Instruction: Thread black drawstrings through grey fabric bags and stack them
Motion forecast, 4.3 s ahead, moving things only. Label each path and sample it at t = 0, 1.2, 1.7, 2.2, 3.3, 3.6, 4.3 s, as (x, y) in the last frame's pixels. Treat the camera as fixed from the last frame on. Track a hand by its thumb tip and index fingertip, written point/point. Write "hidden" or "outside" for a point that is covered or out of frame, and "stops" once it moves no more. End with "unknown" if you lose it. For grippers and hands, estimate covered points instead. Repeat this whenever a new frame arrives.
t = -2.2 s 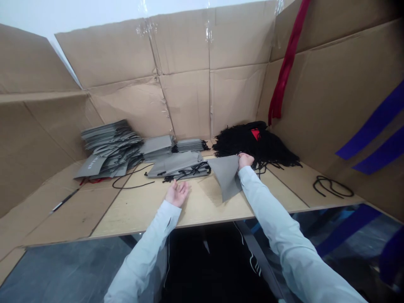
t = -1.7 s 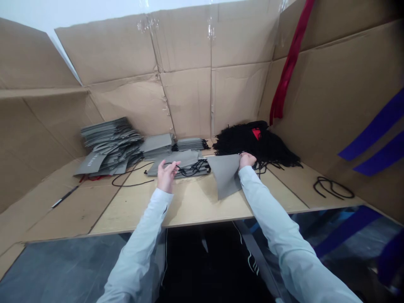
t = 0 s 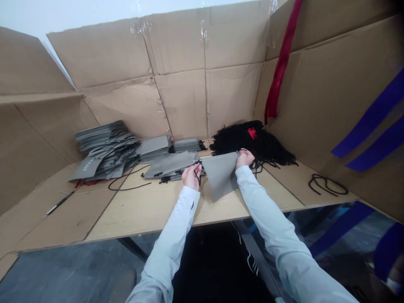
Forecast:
black drawstring: (199, 177) (204, 189) (201, 178) stops
left hand: (197, 166)/(194, 166) (205, 206)/(210, 208) (201, 170)/(198, 165) (189, 167)/(193, 169) (193, 162)/(197, 167) stops

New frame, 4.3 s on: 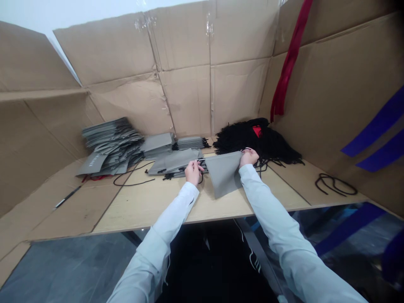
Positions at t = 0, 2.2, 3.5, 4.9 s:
grey fabric bag: (223, 173) (223, 176) (227, 178) (214, 189)
black drawstring: (201, 175) (198, 176) (196, 178) (185, 178)
left hand: (197, 160)/(200, 164) (199, 161)/(201, 160) (204, 167)/(203, 165) (193, 173)/(193, 170)
right hand: (246, 152)/(246, 148) (243, 149)/(242, 147) (252, 139)/(252, 142) unknown

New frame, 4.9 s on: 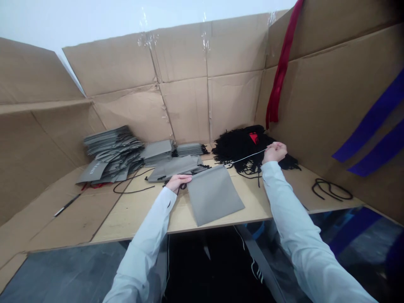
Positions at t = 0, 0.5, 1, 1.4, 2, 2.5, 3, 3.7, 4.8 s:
grey fabric bag: (213, 195) (197, 195) (200, 194) (199, 196) (211, 196) (211, 196) (209, 195) stops
black drawstring: (184, 184) (169, 187) (210, 168) (205, 169) (212, 172) (218, 171) stops
left hand: (192, 180)/(192, 176) (177, 182)/(177, 178) (178, 180)/(179, 178) (177, 180)/(180, 177) (178, 191)/(179, 185) (176, 185)/(174, 182) (173, 181)/(171, 180) (166, 181)/(166, 178) (168, 179)/(165, 178)

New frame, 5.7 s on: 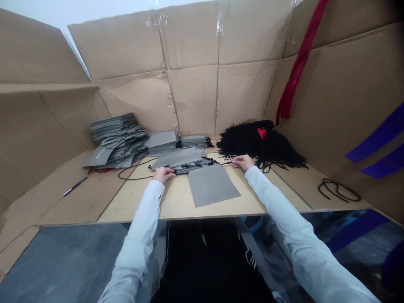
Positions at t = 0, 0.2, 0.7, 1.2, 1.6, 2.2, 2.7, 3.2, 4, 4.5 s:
grey fabric bag: (213, 185) (214, 186) (215, 185) (209, 182) (208, 181) (209, 187) (217, 191) (215, 198) (179, 130) (185, 162)
black drawstring: (225, 163) (227, 163) (228, 163) (227, 160) (226, 161) (224, 164) (233, 160) (229, 159) (211, 130) (213, 159)
left hand: (176, 175)/(175, 172) (175, 178)/(175, 175) (175, 173)/(175, 172) (170, 168)/(169, 166) (169, 166)/(168, 165) (179, 163)/(178, 165) (231, 161)/(229, 165) unknown
right hand: (230, 162)/(232, 161) (232, 162)/(233, 161) (233, 161)/(234, 160) (233, 159)/(234, 159) (233, 159)/(235, 159) (230, 161)/(230, 160) (235, 155)/(233, 155) (234, 155)/(232, 155) (217, 123)/(215, 125) (212, 155)/(211, 156)

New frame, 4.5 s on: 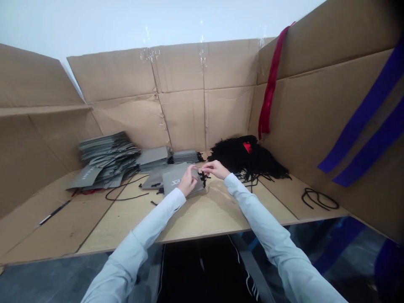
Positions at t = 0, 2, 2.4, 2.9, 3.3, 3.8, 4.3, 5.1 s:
grey fabric bag: (175, 179) (210, 212) (215, 207) stops
left hand: (196, 179)/(199, 167) (200, 186)/(203, 183) (200, 180)/(194, 178) (200, 186)/(201, 185) (199, 186)/(201, 185) (198, 183)/(195, 182) (199, 182)/(199, 180) (201, 181)/(200, 177)
right hand: (202, 171)/(201, 172) (201, 182)/(199, 181) (201, 177)/(199, 180) (202, 181)/(201, 183) (203, 181)/(202, 184) (198, 183)/(199, 183) (199, 182)/(199, 183) (201, 176)/(201, 176)

